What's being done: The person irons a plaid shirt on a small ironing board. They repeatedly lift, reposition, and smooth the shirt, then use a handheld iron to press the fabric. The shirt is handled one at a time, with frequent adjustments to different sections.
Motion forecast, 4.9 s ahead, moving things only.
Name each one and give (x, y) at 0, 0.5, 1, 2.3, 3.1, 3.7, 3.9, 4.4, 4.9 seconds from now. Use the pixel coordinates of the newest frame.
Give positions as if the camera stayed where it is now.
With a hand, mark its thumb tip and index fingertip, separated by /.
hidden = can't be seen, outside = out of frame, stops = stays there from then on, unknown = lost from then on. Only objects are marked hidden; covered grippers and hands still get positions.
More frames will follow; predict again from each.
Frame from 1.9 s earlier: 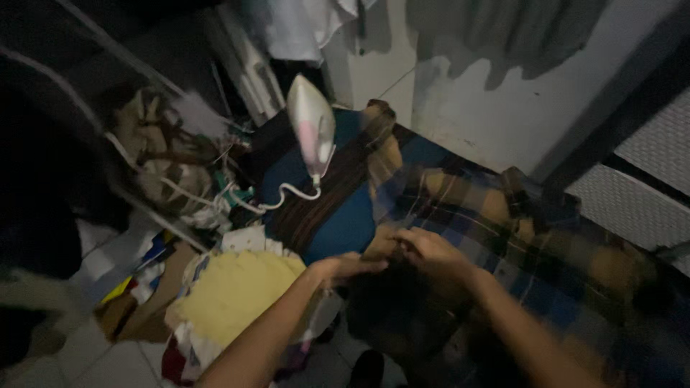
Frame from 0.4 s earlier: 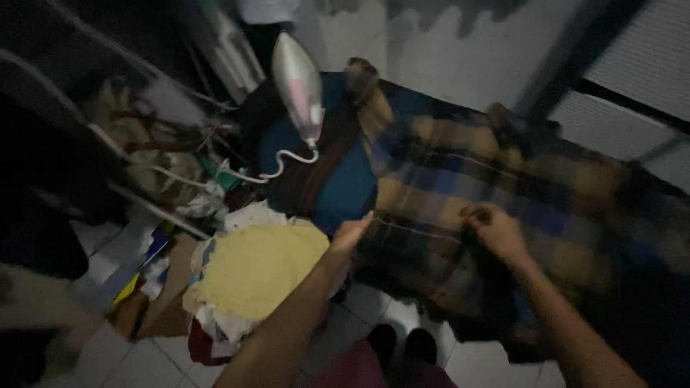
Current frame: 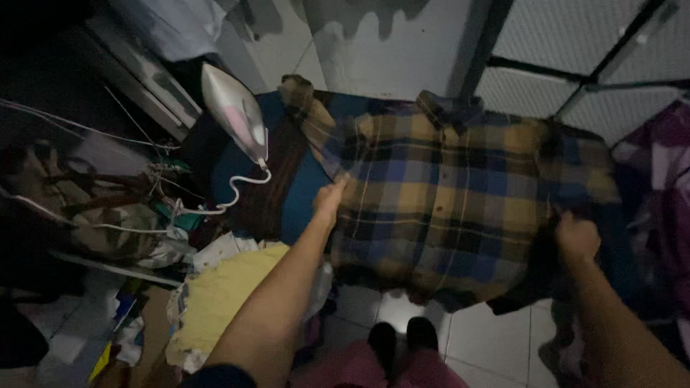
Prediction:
plaid shirt: (440, 199) (439, 206) (435, 208) (439, 198) (430, 161) (359, 159) (359, 159) (359, 159) (456, 185)
pink and white iron: (236, 114) (236, 114) (236, 114) (236, 114) (236, 114) (236, 114) (210, 118) (344, 117) (424, 180)
left hand: (345, 177)/(338, 188) (344, 182)/(340, 179) (340, 230)/(332, 230) (392, 144)/(389, 132) (394, 115)/(393, 98) (232, 158)/(226, 157) (211, 148)/(209, 134) (286, 161)/(294, 165) (312, 133)/(331, 131)
right hand: (565, 214)/(576, 227) (566, 214)/(580, 212) (536, 282)/(569, 272) (506, 179)/(504, 170) (469, 110)/(454, 106) (242, 144)/(239, 134) (212, 145)/(220, 140) (339, 72)/(339, 86) (432, 140)/(434, 163)

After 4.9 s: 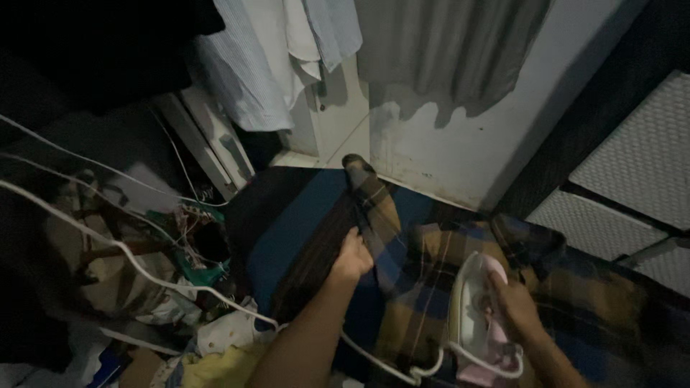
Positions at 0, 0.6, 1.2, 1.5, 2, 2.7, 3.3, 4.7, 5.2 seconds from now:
plaid shirt: (528, 345) (506, 364) (507, 383) (523, 346) (523, 314) (507, 333) (511, 345) (513, 352) (524, 365)
pink and white iron: (481, 318) (473, 292) (464, 291) (462, 313) (458, 283) (439, 309) (423, 363) (441, 339) (464, 312)
left hand: (357, 226)/(376, 227) (299, 178)/(299, 182) (249, 227)/(210, 216) (383, 234)/(381, 215) (412, 238)/(402, 236) (394, 241)/(386, 234) (359, 277)/(343, 296) (365, 329)/(349, 322) (404, 286)/(410, 284)
right hand: (494, 273)/(490, 296) (477, 248)/(474, 266) (461, 242)/(471, 259) (459, 267)/(468, 248) (456, 245)/(469, 234) (437, 273)/(449, 261) (413, 341)/(423, 312) (432, 297)/(439, 276) (470, 264)/(472, 253)

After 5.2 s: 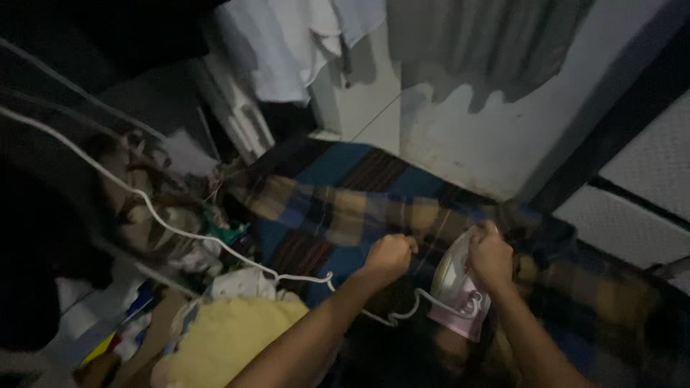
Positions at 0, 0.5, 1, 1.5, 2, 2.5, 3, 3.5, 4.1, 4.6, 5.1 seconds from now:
plaid shirt: (501, 329) (527, 253) (514, 278) (497, 277) (501, 296) (501, 279) (512, 287) (524, 266) (530, 290) (501, 299) (501, 303)
pink and white iron: (461, 282) (470, 235) (487, 230) (536, 209) (507, 253) (507, 240) (512, 249) (574, 269) (593, 320) (531, 314) (525, 313)
left hand: (405, 251)/(412, 250) (444, 204)/(450, 196) (445, 203)/(442, 204) (456, 226)/(451, 219) (439, 222)/(434, 212) (454, 210)/(446, 204) (458, 210)/(452, 208) (504, 218)/(512, 214) (532, 251)/(523, 239) (526, 244)/(525, 243) (504, 239)/(501, 237)
right hand: (474, 236)/(480, 227) (481, 192)/(485, 179) (495, 198)/(503, 182) (550, 162)/(557, 155) (515, 217)/(540, 206) (515, 198)/(538, 190) (522, 201)/(541, 193) (575, 231)/(597, 219) (601, 300)/(626, 285) (542, 275)/(561, 273) (531, 274)/(543, 265)

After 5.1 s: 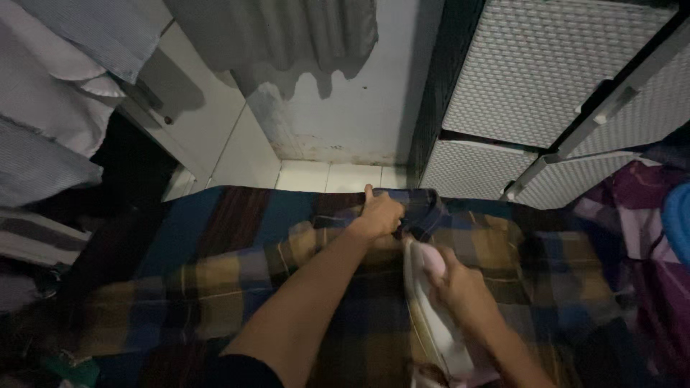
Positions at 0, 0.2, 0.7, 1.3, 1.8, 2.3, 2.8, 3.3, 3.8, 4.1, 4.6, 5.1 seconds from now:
plaid shirt: (415, 323) (414, 323) (416, 339) (416, 339) (416, 339) (416, 339) (425, 303) (408, 302) (392, 332) (392, 332) (392, 332) (402, 321)
pink and white iron: (440, 313) (441, 317) (466, 315) (428, 300) (444, 362) (483, 278) (484, 261) (477, 241) (509, 344) outside outside outside
left hand: (396, 223)/(394, 221) (396, 222)/(394, 218) (390, 224)/(398, 204) (342, 258)/(344, 234) (337, 276)/(345, 245) (389, 241)/(408, 212) (438, 200)/(422, 201) (420, 206)/(417, 192) (437, 249)/(458, 231) (429, 311)/(450, 303) (456, 322)/(445, 303) (541, 333)/(568, 344)
right hand: (429, 271)/(436, 251) (430, 277)/(438, 256) (455, 276)/(469, 252) (410, 285)/(409, 249) (425, 344)/(424, 309) (465, 242)/(480, 218) (468, 219)/(482, 201) (466, 205)/(481, 184) (496, 302)/(511, 276) outside/(494, 368) outside/(548, 378) outside

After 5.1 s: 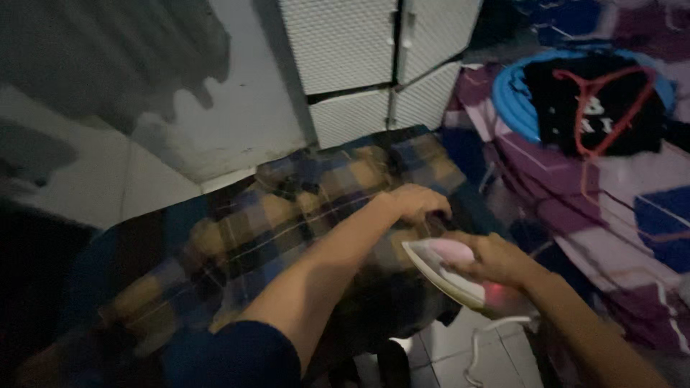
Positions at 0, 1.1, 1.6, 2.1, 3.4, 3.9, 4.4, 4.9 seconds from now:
plaid shirt: (334, 264) (331, 264) (328, 276) (323, 273) (323, 273) (323, 273) (323, 273) (348, 257)
pink and white iron: (464, 275) (481, 275) (424, 253) (377, 249) (368, 253) (356, 271) (347, 298) (338, 307)
left hand: (425, 218)/(445, 217) (382, 202)/(386, 200) (351, 233)/(348, 227) (298, 244)/(294, 233) (275, 262)/(270, 244) (248, 301)/(246, 284) (223, 325)/(215, 325) (289, 359)/(277, 362)
right hand: (445, 267)/(443, 241) (458, 244)/(474, 227) (400, 229)/(414, 216) (359, 225)/(372, 217) (346, 242)/(350, 218) (325, 263)/(325, 233) (331, 302)/(326, 272) (321, 311)/(318, 281)

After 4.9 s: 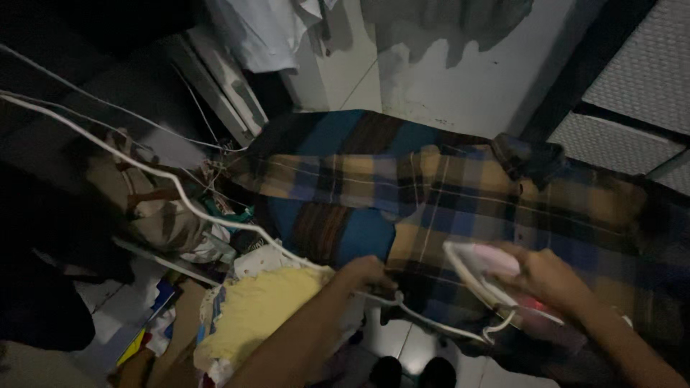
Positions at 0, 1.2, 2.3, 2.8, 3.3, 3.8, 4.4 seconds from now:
pink and white iron: (500, 286) (517, 284) (595, 286) (547, 260) (533, 263) (533, 253) (533, 269)
left hand: (397, 289)/(381, 284) (425, 217)/(431, 214) (503, 260)/(501, 231) (476, 224)/(473, 200) (498, 239)/(481, 199) (488, 242)/(485, 199) (485, 233)/(483, 198)
right hand: (488, 276)/(493, 253) (500, 254)/(522, 238) (581, 257)/(597, 243) (544, 227)/(557, 215) (534, 230)/(545, 212) (530, 219)/(541, 200) (528, 236)/(542, 214)

